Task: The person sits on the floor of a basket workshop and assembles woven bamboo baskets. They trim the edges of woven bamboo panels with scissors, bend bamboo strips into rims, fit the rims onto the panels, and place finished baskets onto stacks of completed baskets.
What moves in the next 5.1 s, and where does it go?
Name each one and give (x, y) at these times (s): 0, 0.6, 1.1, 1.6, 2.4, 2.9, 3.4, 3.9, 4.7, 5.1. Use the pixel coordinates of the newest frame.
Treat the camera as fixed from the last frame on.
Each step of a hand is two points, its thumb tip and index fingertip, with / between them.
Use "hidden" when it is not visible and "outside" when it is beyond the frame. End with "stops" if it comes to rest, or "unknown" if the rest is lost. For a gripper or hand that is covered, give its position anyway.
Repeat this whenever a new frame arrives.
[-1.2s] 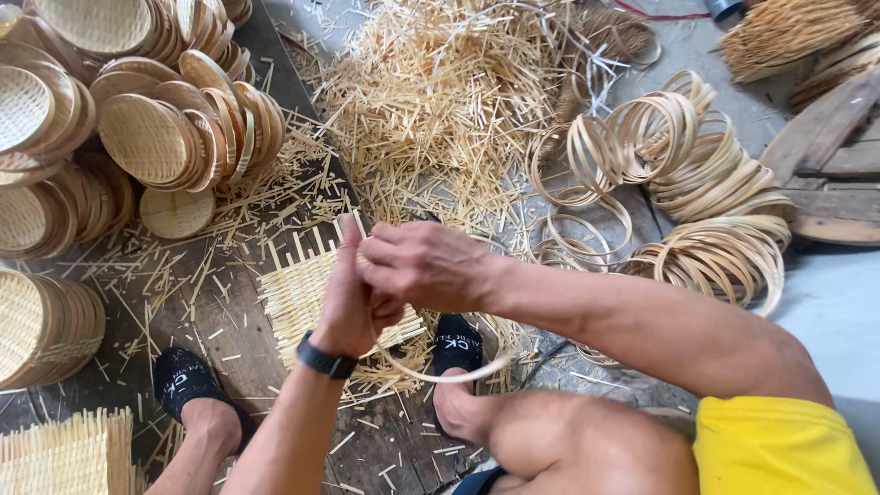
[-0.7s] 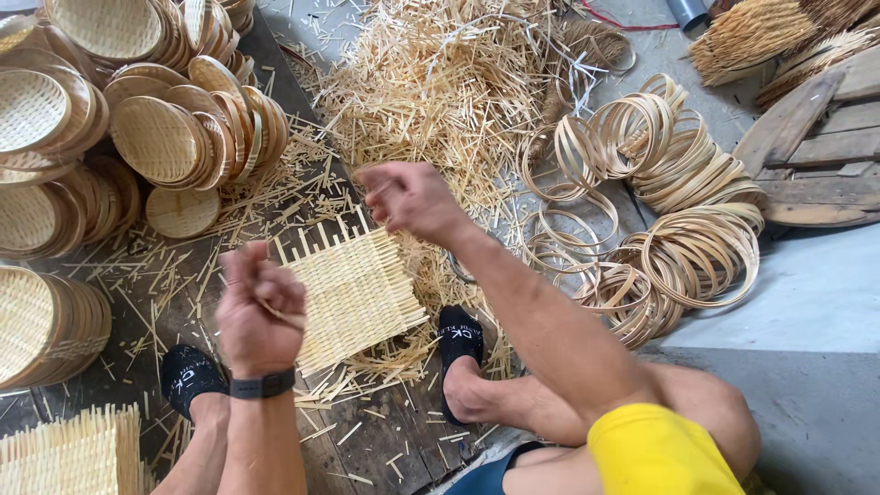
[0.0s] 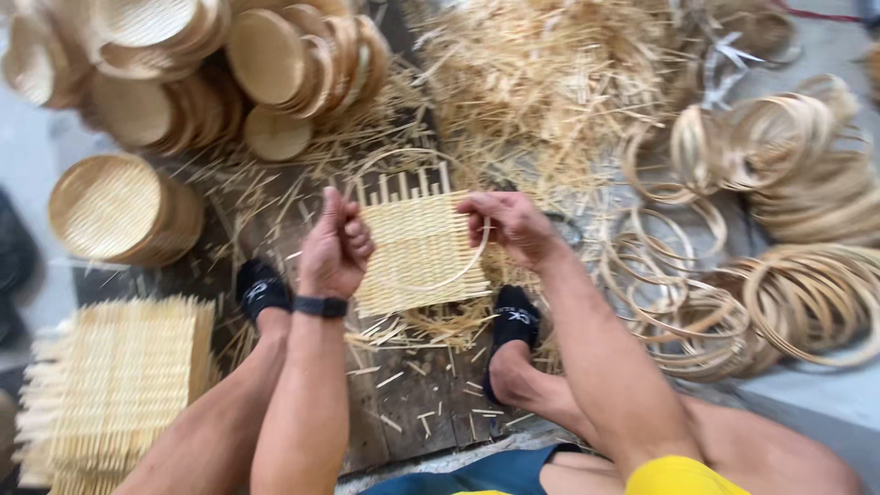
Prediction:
thin bamboo rim hoop: (417, 220) (411, 224) (414, 252) (409, 267) (412, 265) (416, 265) (425, 264) (426, 265) (413, 269) (424, 238)
woven bamboo panel: (417, 247) (417, 247) (417, 247) (417, 247) (417, 247) (424, 235) (431, 237) (435, 237) (422, 258) (437, 241)
left hand: (324, 192)/(348, 215) (337, 202)/(346, 222) (367, 254)/(361, 248) (363, 270)/(357, 267) (370, 268)/(363, 265) (380, 234)/(376, 230) (413, 220)/(414, 216) (409, 221)/(412, 217) (418, 234)/(401, 220) (427, 263)/(424, 256)
right hand: (476, 195)/(459, 210) (475, 204)/(465, 209) (461, 243)/(461, 232) (456, 254)/(457, 250) (454, 251)/(459, 242) (414, 321)/(409, 252) (398, 316)/(394, 269) (406, 294)/(407, 288) (442, 204)/(440, 215) (570, 222)/(584, 221)

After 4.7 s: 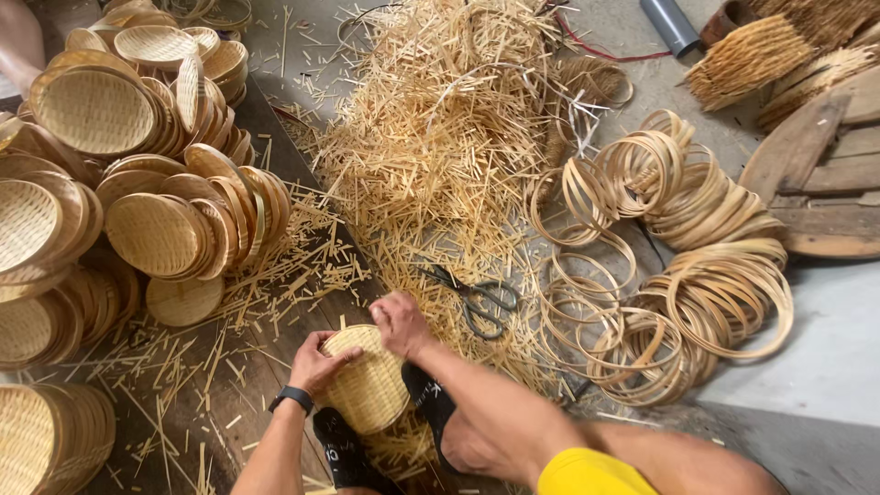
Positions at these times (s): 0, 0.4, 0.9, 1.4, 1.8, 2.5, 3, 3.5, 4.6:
thin bamboo rim hoop: (363, 380) (363, 347) hidden hidden hidden hidden hidden hidden hidden
woven bamboo panel: (364, 378) (364, 350) (374, 373) (365, 344) (359, 349) (369, 356) (370, 353) (370, 358) (374, 364)
large metal scissors: (470, 294) (470, 294) (467, 298) (467, 312) (482, 344) (446, 331) (432, 321) (424, 318) (434, 322)
dark round wooden mold: hidden hidden (371, 368) (362, 345) (359, 352) (369, 355) (368, 353) (368, 358) (375, 364)
left hand: (357, 342)/(337, 331) (374, 371)/(369, 366) (404, 402)/(375, 343) (402, 360)/(371, 330) (396, 350)/(362, 329) (405, 351)/(346, 339) (406, 362)/(363, 328) (403, 379)/(377, 332) (401, 387)/(388, 336)
right hand: (372, 306)/(373, 316) (492, 291)/(504, 284) (478, 326)/(487, 301) (477, 345)/(484, 329) (480, 363)/(494, 345) (455, 339)/(471, 324) (445, 326)/(459, 305) (445, 321)/(457, 305) (458, 313)/(464, 308)

